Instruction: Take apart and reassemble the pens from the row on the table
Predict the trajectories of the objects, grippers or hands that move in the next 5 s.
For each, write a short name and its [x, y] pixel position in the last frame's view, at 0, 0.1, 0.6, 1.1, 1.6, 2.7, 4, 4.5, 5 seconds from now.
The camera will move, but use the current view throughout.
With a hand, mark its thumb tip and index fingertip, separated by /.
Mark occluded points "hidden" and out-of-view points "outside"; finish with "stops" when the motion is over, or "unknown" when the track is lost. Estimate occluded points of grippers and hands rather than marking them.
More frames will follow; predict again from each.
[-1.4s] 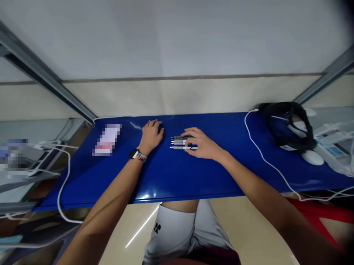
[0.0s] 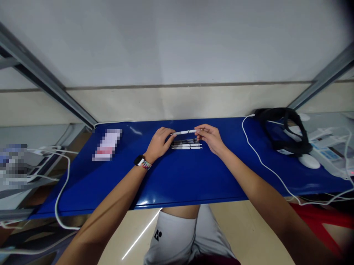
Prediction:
white pen with grey grip: [188, 132] [187, 131] [186, 133] [185, 131] [187, 130] [193, 126] [193, 127] [185, 131] [185, 131]
left hand: [176, 135]/[177, 135] [176, 135]/[177, 135] [173, 132]/[171, 142] [176, 135]/[175, 130] [172, 129]/[171, 141] [168, 128]/[169, 127] [168, 127]/[168, 130] [172, 130]/[168, 143] [174, 132]/[174, 130]
right hand: [196, 130]/[196, 129] [196, 130]/[196, 129] [195, 131]/[194, 129] [196, 130]/[195, 129] [196, 130]/[196, 128] [207, 126]/[205, 124] [207, 125]/[205, 124] [197, 130]/[195, 128] [198, 130]/[196, 129]

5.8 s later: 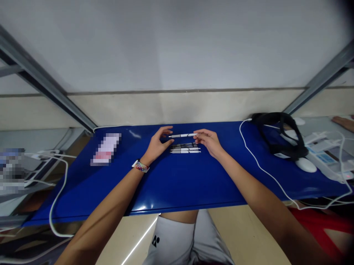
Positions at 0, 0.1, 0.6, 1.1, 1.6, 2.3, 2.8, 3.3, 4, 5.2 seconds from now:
left hand: [174, 140]/[172, 129] [172, 137]/[174, 132] [174, 138]/[173, 138] [174, 137]/[174, 135] [175, 139]/[174, 136] [176, 138]/[174, 134] [177, 138]/[175, 135] [175, 137]/[174, 134] [176, 138]/[175, 135] [174, 138]/[175, 138]
right hand: [196, 135]/[195, 133] [195, 135]/[194, 134] [196, 135]/[195, 133] [196, 135]/[195, 132] [201, 132]/[195, 131] [203, 129]/[197, 128] [204, 129]/[198, 129] [202, 130]/[198, 129] [202, 131]/[199, 129] [196, 136]/[192, 135]

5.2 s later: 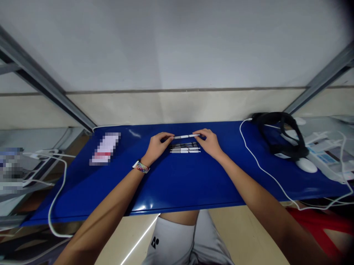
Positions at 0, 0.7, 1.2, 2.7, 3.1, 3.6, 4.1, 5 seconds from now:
white pen with grey grip: [185, 152] [185, 152] [185, 152] [185, 152] [184, 154] [184, 158] [187, 141] [186, 135]
left hand: [173, 137]/[175, 137] [173, 142]/[175, 144] [172, 134]/[175, 134] [170, 134]/[173, 138] [168, 133]/[173, 136] [169, 133]/[173, 136] [180, 142]/[181, 141] [176, 136]/[177, 138]
right hand: [195, 135]/[192, 134] [196, 139]/[192, 141] [195, 135]/[192, 133] [187, 148]/[185, 151] [186, 154]/[184, 156] [186, 160]/[188, 160] [188, 143]/[189, 142] [194, 134]/[193, 133]

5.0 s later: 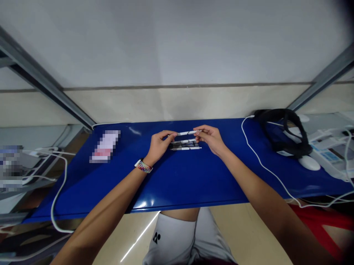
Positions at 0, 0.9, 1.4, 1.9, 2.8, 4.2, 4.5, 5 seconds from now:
white pen with grey grip: [187, 133] [186, 132] [185, 134] [186, 133] [190, 130] [193, 128] stops
left hand: [176, 134]/[178, 136] [176, 135]/[175, 130] [171, 131]/[172, 140] [172, 131]/[172, 140] [170, 132]/[171, 130] stops
right hand: [195, 132]/[194, 131] [196, 131]/[195, 129] [197, 130]/[196, 129] [198, 131]/[197, 129] [203, 129]/[201, 127] [206, 128]/[205, 126] stops

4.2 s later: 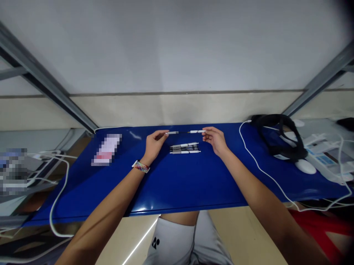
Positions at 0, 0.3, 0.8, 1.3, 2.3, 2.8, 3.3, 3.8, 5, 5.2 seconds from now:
white pen with grey grip: [192, 132] [192, 131] [192, 132] [185, 136] stops
left hand: [168, 134]/[169, 131] [168, 134]/[169, 131] [169, 134]/[169, 132] [171, 134]/[172, 141] [168, 133]/[167, 146] [172, 136]/[172, 133] [175, 139]/[176, 136] [174, 137]/[173, 142] [173, 136]/[175, 137] [174, 140]/[174, 134]
right hand: [205, 131]/[204, 129] [205, 131]/[204, 129] [205, 132]/[204, 129] [196, 135]/[196, 133] stops

